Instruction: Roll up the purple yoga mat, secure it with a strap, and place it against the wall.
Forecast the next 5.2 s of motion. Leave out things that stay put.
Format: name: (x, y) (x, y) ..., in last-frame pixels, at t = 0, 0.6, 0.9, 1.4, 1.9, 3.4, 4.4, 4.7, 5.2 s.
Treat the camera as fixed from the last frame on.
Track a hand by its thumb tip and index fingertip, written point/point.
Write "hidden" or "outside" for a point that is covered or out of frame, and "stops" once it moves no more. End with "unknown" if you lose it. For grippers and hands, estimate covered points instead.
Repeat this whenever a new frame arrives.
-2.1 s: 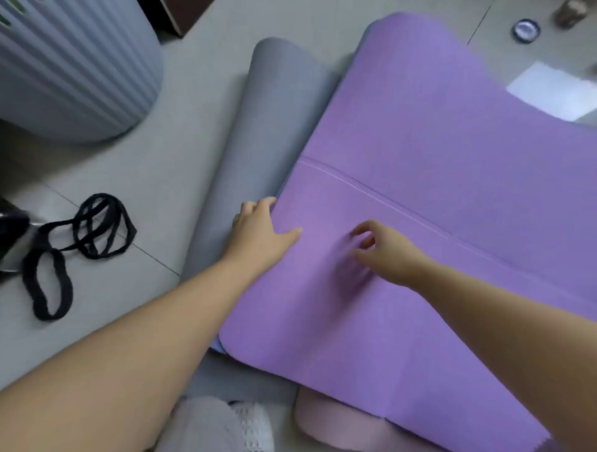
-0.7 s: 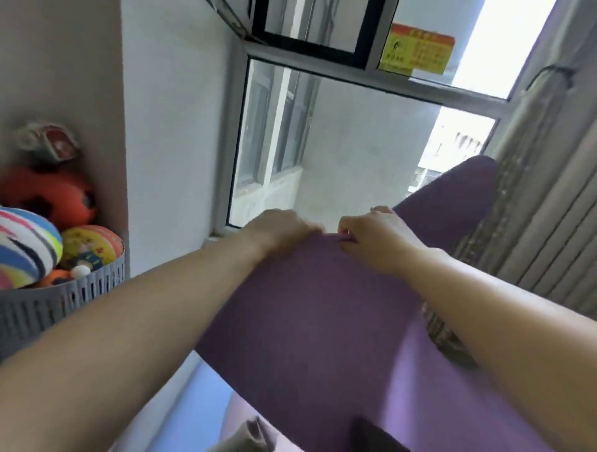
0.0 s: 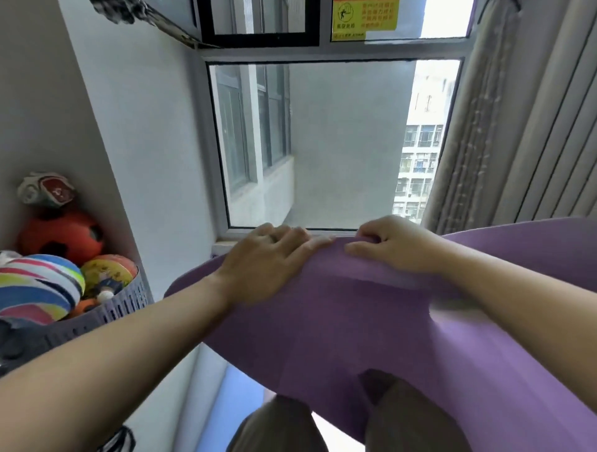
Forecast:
purple yoga mat: (382, 326) (371, 284) (323, 264) (330, 331) (369, 334) (390, 392) (400, 401) (390, 410) (382, 413)
left hand: (306, 258)/(324, 227) (254, 177)/(252, 183) (190, 130)/(191, 139) (232, 261)/(242, 254) (297, 326)/(297, 312) (350, 446)/(322, 431) (334, 427)/(314, 439) (334, 433)/(318, 449) outside/(326, 445)
right hand: (346, 246)/(370, 253) (381, 235)/(387, 235) (335, 204)/(345, 208) (361, 281)/(365, 278) (348, 290)/(339, 259) outside/(377, 435) (376, 436)/(406, 441) (375, 440)/outside (386, 430)/outside

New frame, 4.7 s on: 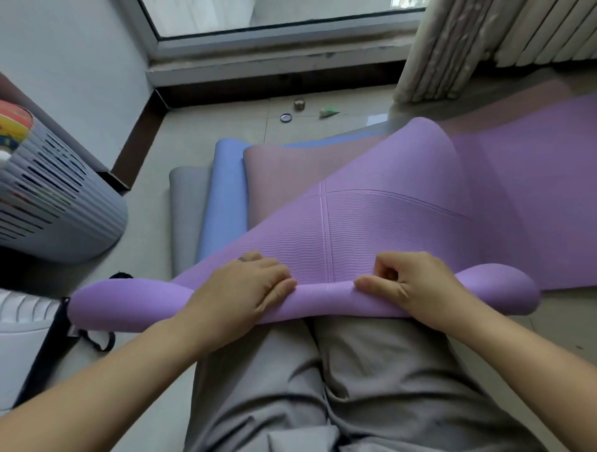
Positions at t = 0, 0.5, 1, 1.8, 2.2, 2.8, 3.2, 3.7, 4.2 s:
purple yoga mat: (373, 247) (363, 250) (372, 244) (359, 236) (358, 237) (348, 228) (335, 224) (349, 265) (339, 262)
left hand: (300, 283)/(285, 294) (288, 307)/(293, 290) (296, 270)/(300, 268) (318, 267)/(309, 250) (308, 254)/(283, 258) (265, 267)/(291, 231) (248, 243)/(281, 207) (278, 317)/(302, 292) (292, 296)/(304, 274)
right hand: (352, 278)/(384, 286) (366, 268)/(397, 286) (358, 287)/(368, 278) (362, 262)/(374, 257) (373, 251)/(364, 244) (379, 257)/(356, 235) (382, 259)/(357, 243) (347, 328)/(363, 283) (353, 318)/(356, 268)

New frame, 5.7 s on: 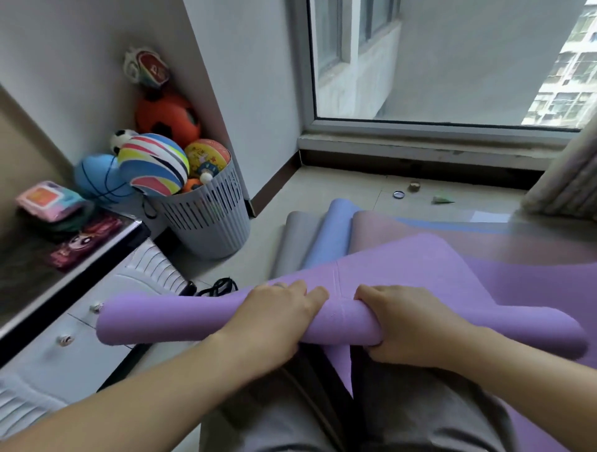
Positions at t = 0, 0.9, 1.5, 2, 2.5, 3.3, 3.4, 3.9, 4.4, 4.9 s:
purple yoga mat: (343, 308) (450, 359) (434, 346) (415, 259) (360, 306) (381, 336) (373, 333) (383, 304) (398, 375) (396, 363)
left hand: (292, 319)/(325, 283) (384, 387)/(408, 360) (387, 368)/(410, 342) (378, 259)/(404, 219) (325, 322)/(345, 271) (348, 363)/(365, 318) (344, 366)/(357, 328) (349, 312)/(376, 262) (359, 413)/(383, 365) (365, 386)/(388, 323)
right hand: (362, 335)/(360, 305) (473, 417)/(490, 377) (437, 388)/(441, 339) (429, 286)/(440, 249) (380, 331)/(379, 293) (401, 378)/(388, 333) (393, 376)/(382, 322) (411, 334)/(404, 300) (430, 431)/(404, 361) (423, 406)/(402, 343)

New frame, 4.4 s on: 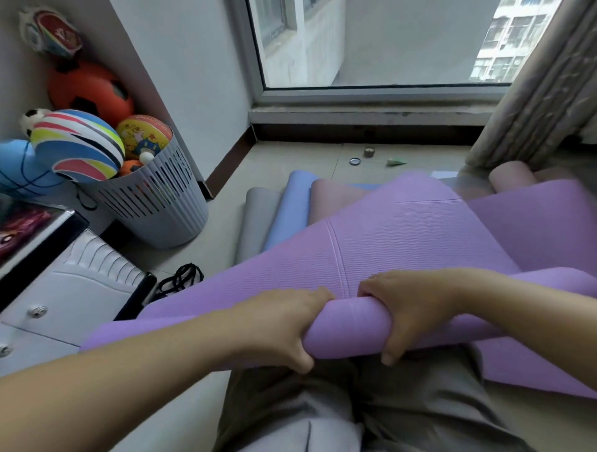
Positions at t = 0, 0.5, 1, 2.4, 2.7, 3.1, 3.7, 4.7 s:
purple yoga mat: (350, 317) (349, 306) (342, 289) (344, 284) (348, 258) (349, 317) (348, 293) (334, 295)
left hand: (314, 357)/(336, 310) (321, 333)/(339, 271) (312, 304)/(338, 248) (312, 325)/(330, 254) (305, 295)/(322, 238) (332, 331)/(354, 271) (335, 308)/(346, 256) (310, 316)/(335, 257)
right hand: (380, 360)/(357, 305) (375, 340)/(354, 289) (359, 318)/(346, 270) (358, 306)/(345, 264) (364, 281)/(352, 241) (365, 347)/(351, 298) (361, 320)/(349, 264) (348, 316)/(335, 270)

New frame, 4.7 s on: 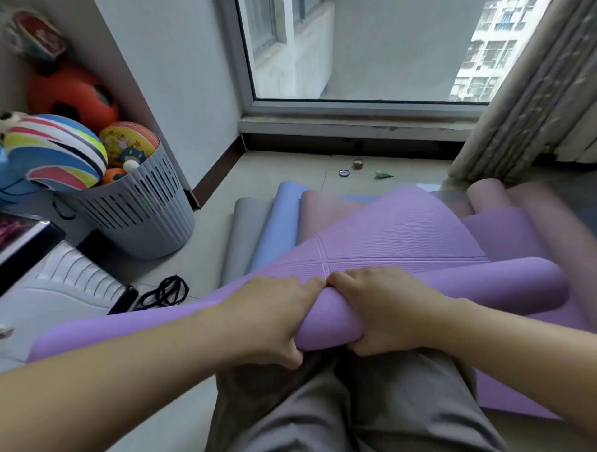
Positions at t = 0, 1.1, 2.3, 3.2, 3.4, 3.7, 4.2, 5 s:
purple yoga mat: (328, 315) (338, 272) (327, 295) (342, 324) (333, 313) (334, 299) (338, 337) (343, 312)
left hand: (304, 339)/(329, 275) (310, 289)/(335, 221) (318, 314)/(332, 249) (330, 353)/(334, 281) (325, 345)/(328, 280) (326, 324)/(325, 256) (329, 371)/(346, 290) (333, 340)/(347, 265)
right hand: (343, 338)/(329, 289) (354, 293)/(340, 245) (346, 336)/(336, 263) (356, 362)/(336, 307) (351, 354)/(330, 274) (353, 338)/(334, 273) (364, 379)/(335, 323) (357, 349)/(339, 268)

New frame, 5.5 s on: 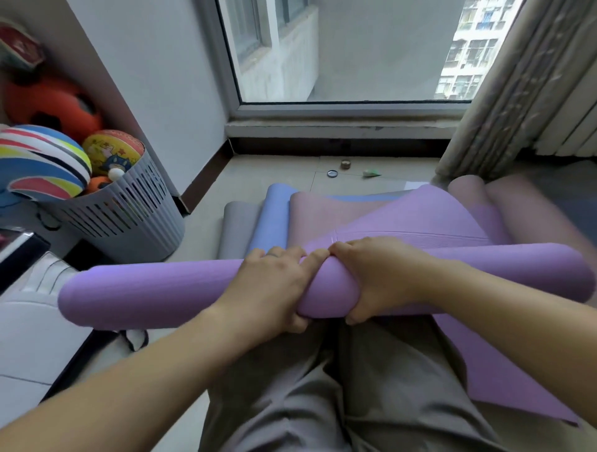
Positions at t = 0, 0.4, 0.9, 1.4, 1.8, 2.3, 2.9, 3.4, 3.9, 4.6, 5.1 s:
purple yoga mat: (329, 287) (329, 323) (328, 303) (327, 288) (326, 303) (325, 310) (324, 289) (329, 280) (313, 298) (317, 283) (330, 308)
left hand: (315, 305)/(334, 233) (315, 351)/(333, 277) (314, 336)/(325, 256) (300, 313)/(323, 238) (299, 331)/(326, 254) (302, 344)/(318, 281) (309, 318)/(325, 241) (315, 303)/(326, 220) (306, 323)/(313, 270) (309, 311)/(315, 234) (321, 331)/(336, 270)
right hand: (343, 318)/(333, 262) (343, 364)/(317, 296) (345, 338)/(324, 278) (343, 324)/(325, 257) (343, 335)/(323, 275) (343, 353)/(318, 275) (332, 323)/(323, 253) (338, 318)/(323, 242) (340, 344)/(314, 262) (334, 315)/(315, 247) (350, 347)/(329, 278)

